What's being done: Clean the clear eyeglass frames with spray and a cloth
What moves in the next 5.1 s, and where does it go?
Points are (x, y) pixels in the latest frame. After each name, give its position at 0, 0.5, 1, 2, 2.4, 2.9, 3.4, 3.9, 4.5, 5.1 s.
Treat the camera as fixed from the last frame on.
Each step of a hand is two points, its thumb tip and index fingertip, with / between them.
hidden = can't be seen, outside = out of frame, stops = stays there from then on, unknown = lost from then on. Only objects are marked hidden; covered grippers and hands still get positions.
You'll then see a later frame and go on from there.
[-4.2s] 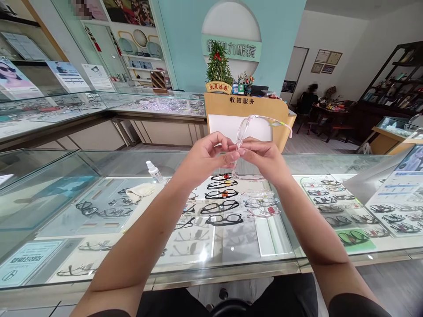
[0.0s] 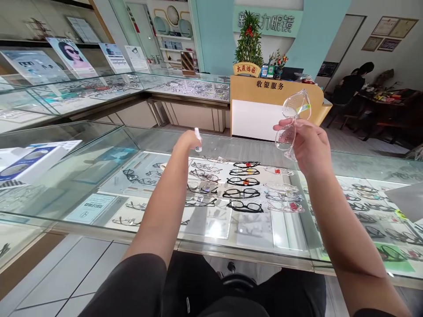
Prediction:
clear eyeglasses: (294, 122) (293, 122) (298, 121) (319, 117) (311, 122) (330, 113) (315, 115) (312, 114) (316, 117) (307, 116)
beige cleaning cloth: hidden hidden hidden (170, 160) (186, 141) (294, 138) (301, 149) (295, 144) (286, 148) (286, 156)
right hand: (294, 120)/(283, 128) (295, 119)/(283, 130) (298, 120)/(291, 128) (319, 116)/(305, 127) (307, 122)/(296, 130) (333, 115)/(312, 120) (319, 112)/(301, 115) (318, 112)/(298, 115) (315, 114)/(302, 115) (310, 115)/(293, 119)

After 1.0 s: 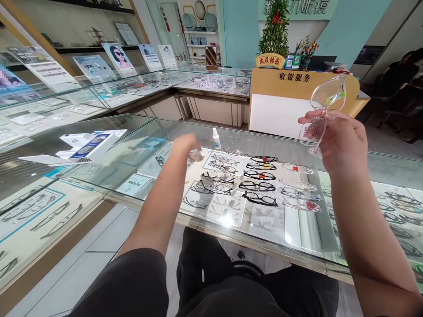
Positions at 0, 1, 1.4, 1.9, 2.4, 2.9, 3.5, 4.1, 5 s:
clear eyeglasses: (324, 114) (349, 110) (338, 115) (362, 105) (344, 108) (341, 106) (345, 110) (334, 109) (325, 114)
beige cleaning cloth: hidden (193, 148) (207, 131) (296, 129) (312, 143) (310, 137) (302, 141) (304, 150) (293, 160)
right hand: (323, 113)/(315, 122) (349, 109)/(331, 120) (334, 115)/(320, 123) (365, 107)/(340, 112) (349, 104)/(328, 108) (349, 104)/(324, 107) (344, 107)/(329, 108) (339, 108)/(319, 112) (329, 113)/(309, 120)

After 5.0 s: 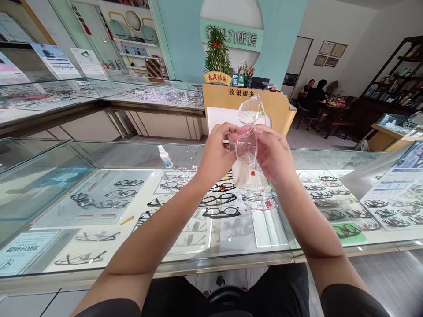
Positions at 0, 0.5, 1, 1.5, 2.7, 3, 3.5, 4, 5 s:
clear eyeglasses: (251, 128) (271, 118) (282, 112) (280, 113) (253, 129) (248, 136) (246, 137) (251, 134) (242, 133)
beige cleaning cloth: (241, 169) (237, 197) (241, 204) (240, 197) (234, 156) (234, 160) (242, 162) stops
left hand: (252, 148)/(243, 136) (251, 152)/(241, 148) (228, 206)/(235, 207) (227, 199)/(236, 200) (239, 133)/(235, 134) (242, 135)/(238, 136) (244, 143)/(237, 144) (241, 147)/(233, 150) (235, 137)/(246, 142)
right hand: (253, 126)/(241, 134) (273, 115)/(260, 118) (283, 112)/(273, 114) (282, 111)/(272, 115) (254, 130)/(244, 135) (249, 134)/(239, 144) (245, 137)/(238, 144) (250, 134)/(244, 141) (244, 132)/(236, 134)

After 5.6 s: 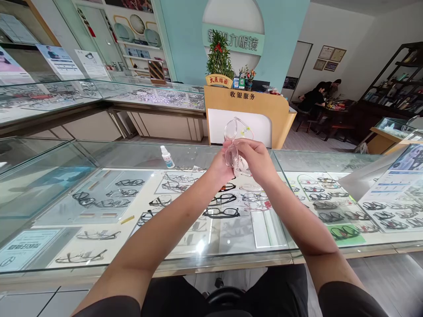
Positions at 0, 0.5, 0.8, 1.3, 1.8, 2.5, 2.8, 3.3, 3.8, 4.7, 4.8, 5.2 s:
clear eyeglasses: (233, 141) (245, 137) (250, 133) (266, 129) (261, 140) (251, 146) (253, 145) (251, 143) (251, 143) (250, 167) stops
beige cleaning cloth: (239, 164) (242, 161) (237, 153) (237, 164) (230, 166) (232, 172) (237, 175) (238, 175) (236, 172) (227, 185) stops
left hand: (238, 136)/(244, 143) (241, 139)/(246, 140) (242, 141)/(245, 142) (245, 149)/(247, 161) (237, 148)/(239, 162) (247, 158)/(244, 170) (244, 164)/(250, 171) (236, 166)/(248, 168) (237, 167)/(247, 162) (244, 184)/(247, 181) stops
right hand: (233, 144)/(224, 148) (246, 138)/(237, 145) (251, 134)/(243, 139) (268, 124)/(257, 132) (267, 136)/(256, 150) (253, 144)/(246, 155) (255, 140)/(247, 151) (254, 138)/(246, 148) (253, 139)/(246, 147) (252, 166)/(249, 176) (252, 169)/(249, 181) (251, 168)/(247, 178)

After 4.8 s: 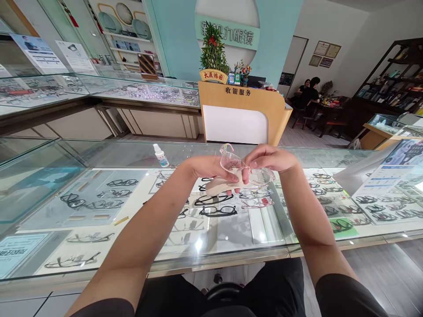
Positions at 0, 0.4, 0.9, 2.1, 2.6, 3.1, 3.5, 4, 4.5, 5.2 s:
clear eyeglasses: (245, 167) (244, 166) (250, 163) (231, 142) (229, 141) (222, 147) (235, 139) (233, 142) (231, 142) (237, 142)
beige cleaning cloth: (225, 184) (224, 182) (232, 181) (216, 130) (221, 131) (225, 136) (234, 129) (234, 132) (230, 130) (234, 132)
left hand: (242, 182)/(242, 182) (241, 180)/(244, 179) (230, 186)/(237, 190) (225, 135)/(217, 128) (221, 126)/(216, 120) (217, 116)/(209, 135) (230, 130)/(224, 130) (232, 127)/(228, 136) (233, 123)/(230, 132) (228, 119)/(234, 126)
right hand: (248, 167)/(246, 179) (247, 166)/(243, 176) (254, 163)/(251, 173) (231, 143)/(224, 148) (230, 143)/(223, 150) (221, 150)/(218, 161) (234, 140)/(226, 148) (232, 143)/(226, 153) (231, 144)/(224, 152) (232, 138)/(232, 155)

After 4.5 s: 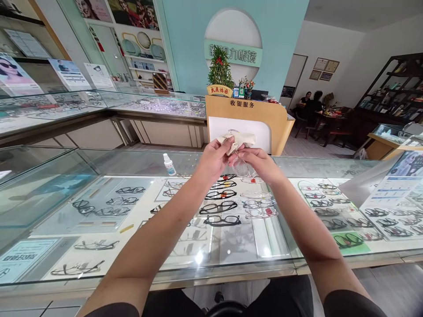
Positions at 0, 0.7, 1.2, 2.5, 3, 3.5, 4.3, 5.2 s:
clear eyeglasses: (237, 152) (243, 152) (245, 152) (236, 153) (239, 152) (247, 145) (222, 174) (234, 168)
beige cleaning cloth: (237, 142) (240, 143) (238, 141) (233, 140) (236, 137) (218, 133) (216, 180) (224, 167)
left hand: (240, 135)/(236, 143) (235, 131)/(239, 138) (245, 144)/(242, 144) (233, 132)/(233, 142) (239, 140)/(233, 144) (218, 122)/(223, 127) (222, 158)/(221, 161) (232, 171)/(230, 171)
right hand: (237, 154)/(230, 162) (238, 149)/(238, 165) (240, 149)/(242, 166) (234, 153)/(228, 166) (236, 150)/(228, 161) (247, 144)/(235, 152) (230, 174)/(228, 178) (240, 164)/(237, 168)

